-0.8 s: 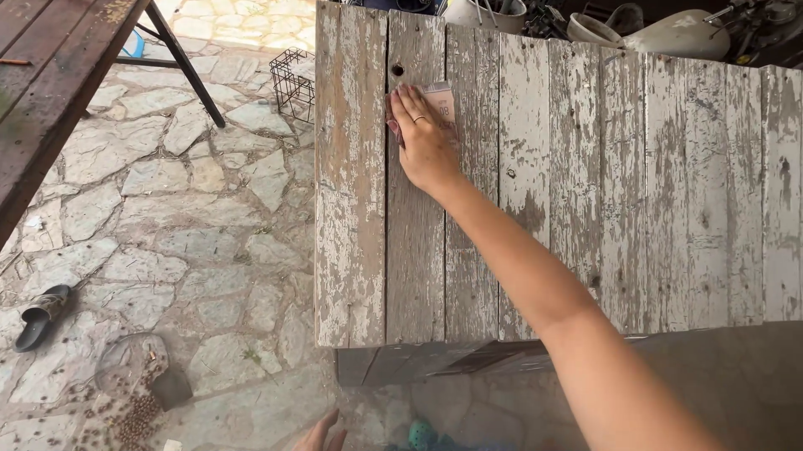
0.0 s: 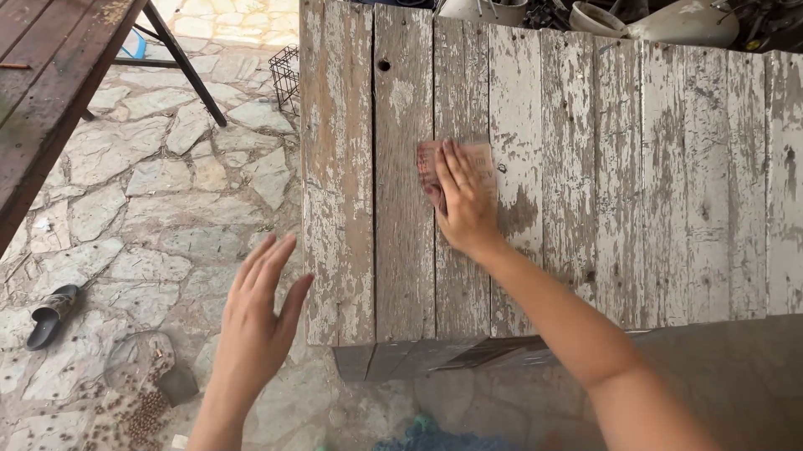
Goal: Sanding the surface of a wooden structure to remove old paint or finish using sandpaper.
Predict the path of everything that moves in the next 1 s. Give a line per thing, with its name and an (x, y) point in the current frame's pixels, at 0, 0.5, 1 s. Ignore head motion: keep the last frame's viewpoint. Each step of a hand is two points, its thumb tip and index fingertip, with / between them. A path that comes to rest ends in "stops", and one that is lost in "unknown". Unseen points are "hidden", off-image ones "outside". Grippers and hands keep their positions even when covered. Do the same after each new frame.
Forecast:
folded reddish sandpaper sheet: (455, 172) (454, 146) (423, 162)
left hand: (309, 284)/(294, 238) (439, 260)/(406, 196) (417, 386)/(388, 320)
right hand: (430, 188)/(438, 151) (429, 167)/(432, 132) (409, 195)/(384, 167)

